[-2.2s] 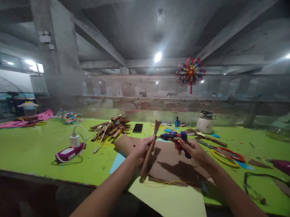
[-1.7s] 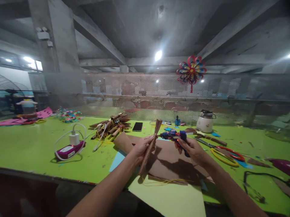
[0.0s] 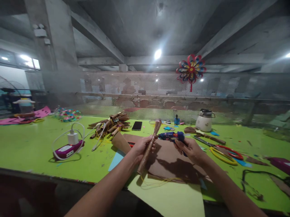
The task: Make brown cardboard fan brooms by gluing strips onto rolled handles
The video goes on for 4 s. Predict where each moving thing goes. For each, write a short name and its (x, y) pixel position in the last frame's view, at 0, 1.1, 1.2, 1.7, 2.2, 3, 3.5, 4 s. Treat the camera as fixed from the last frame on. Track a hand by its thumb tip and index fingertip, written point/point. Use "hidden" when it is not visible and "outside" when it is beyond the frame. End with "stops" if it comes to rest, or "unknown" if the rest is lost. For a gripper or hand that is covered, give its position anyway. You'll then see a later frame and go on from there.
brown cardboard fan broom: (149, 148) (149, 148) (149, 148) (148, 146) (154, 149) (156, 152) stops
blue hot glue gun: (175, 137) (174, 138) (175, 136) (185, 133) (194, 157) stops
right hand: (177, 141)/(178, 149) (175, 143)/(180, 152) (176, 141)/(180, 150) (182, 138)/(183, 138) (170, 139)/(167, 141) (164, 140)/(163, 142) stops

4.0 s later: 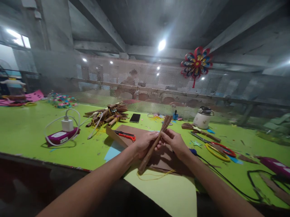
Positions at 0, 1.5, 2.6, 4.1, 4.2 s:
brown cardboard fan broom: (155, 144) (150, 133) (143, 124) (141, 131) (143, 132)
thin yellow string: (158, 177) (158, 177) (157, 156) (158, 171) (160, 172)
left hand: (161, 133)/(163, 139) (148, 126)/(148, 126) (139, 120)/(139, 119) (143, 124)/(147, 123) (146, 126)/(150, 125)
right hand: (162, 134)/(161, 136) (175, 128)/(178, 136) (175, 130)/(177, 136) (185, 124)/(184, 125) (186, 122)/(186, 130)

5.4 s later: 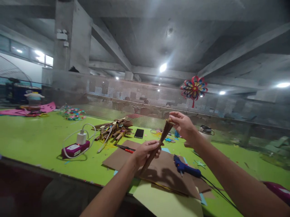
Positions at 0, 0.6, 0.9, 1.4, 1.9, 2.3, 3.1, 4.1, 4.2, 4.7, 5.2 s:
brown cardboard fan broom: (156, 149) (152, 149) (146, 144) (151, 141) (152, 145) (153, 145) (144, 136) (160, 146) (159, 146) (158, 147) (151, 142)
thin yellow string: (168, 122) (173, 117) (174, 126) (162, 117) (166, 117) (169, 115) (147, 144) (163, 127) (162, 123) (166, 116) (149, 129)
left hand: (159, 144)/(162, 145) (154, 140)/(157, 142) (148, 135)/(150, 134) (152, 136)/(156, 135) (154, 137)/(160, 140) (155, 137)/(160, 142) (143, 129)/(147, 130) (163, 141)/(165, 145) (162, 141)/(165, 145) (160, 141)/(162, 146) (152, 135)/(153, 135)
right hand: (170, 117)/(172, 114) (194, 101)/(192, 100) (211, 131)/(210, 132) (165, 122)/(162, 117) (170, 112)/(170, 117) (172, 105)/(175, 110) (156, 162)/(156, 169) (162, 118)/(166, 122) (162, 114)/(164, 117) (174, 101)/(174, 101) (147, 153)/(140, 153)

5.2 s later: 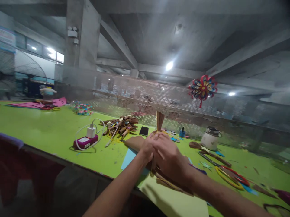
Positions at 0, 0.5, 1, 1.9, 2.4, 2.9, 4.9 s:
brown cardboard fan broom: (158, 140) (154, 136) (155, 136) (167, 139) (176, 148) (189, 143) (161, 160)
thin yellow string: (157, 127) (153, 152) (164, 168) (170, 141) hidden hidden (176, 170)
left hand: (159, 133)/(160, 133) (157, 131)/(160, 131) (159, 128)/(158, 131) (156, 153)/(157, 148) (158, 145)/(154, 148) (153, 161)/(150, 163) (162, 161)/(165, 161)
right hand: (155, 149)/(149, 149) (157, 185)/(148, 183) (179, 151)/(177, 143) (175, 156)/(179, 163) (190, 164)/(194, 171) (205, 164)/(209, 172) (194, 167)/(192, 162)

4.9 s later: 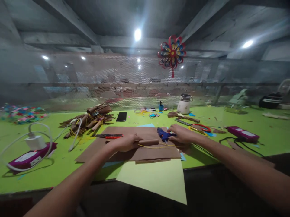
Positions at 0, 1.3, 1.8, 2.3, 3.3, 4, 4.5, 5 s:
brown cardboard fan broom: (138, 143) (135, 141) (132, 140) (133, 141) (135, 142) stops
thin yellow string: (154, 146) (157, 134) (137, 140) (146, 137) (160, 136) stops
right hand: (170, 138)/(167, 134) (167, 128)/(163, 127) (142, 148)/(145, 150) (153, 131)/(155, 134) (158, 121)/(154, 121) (146, 120)/(142, 115) (149, 121)/(145, 120) (151, 116)/(146, 120)

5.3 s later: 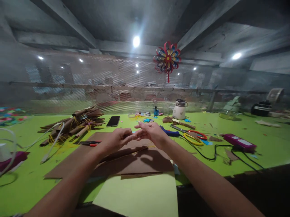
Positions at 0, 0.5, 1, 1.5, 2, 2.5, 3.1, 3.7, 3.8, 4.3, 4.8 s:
pale yellow paper sheet: (140, 195) (140, 195) (140, 195) (140, 195) (140, 195) (140, 195) (140, 195) (140, 195) (140, 195) (139, 204) (152, 204)
left hand: (135, 136)/(130, 142) (134, 141)/(133, 146) (133, 133)/(132, 136) (123, 120)/(120, 131) (128, 127)/(128, 128) (130, 131)/(129, 134) (132, 162)/(137, 145) (130, 156)/(132, 153) (130, 156)/(132, 154) (130, 157)/(131, 154) (129, 155)/(131, 151)
right hand: (139, 123)/(134, 130) (137, 126)/(137, 136) (153, 119)/(152, 116) (160, 112)/(160, 109) (158, 110)/(157, 113) (164, 106)/(166, 114) (156, 117)/(157, 119) (145, 128)/(148, 133) (146, 161)/(145, 160) outside/(152, 212) outside/(175, 210)

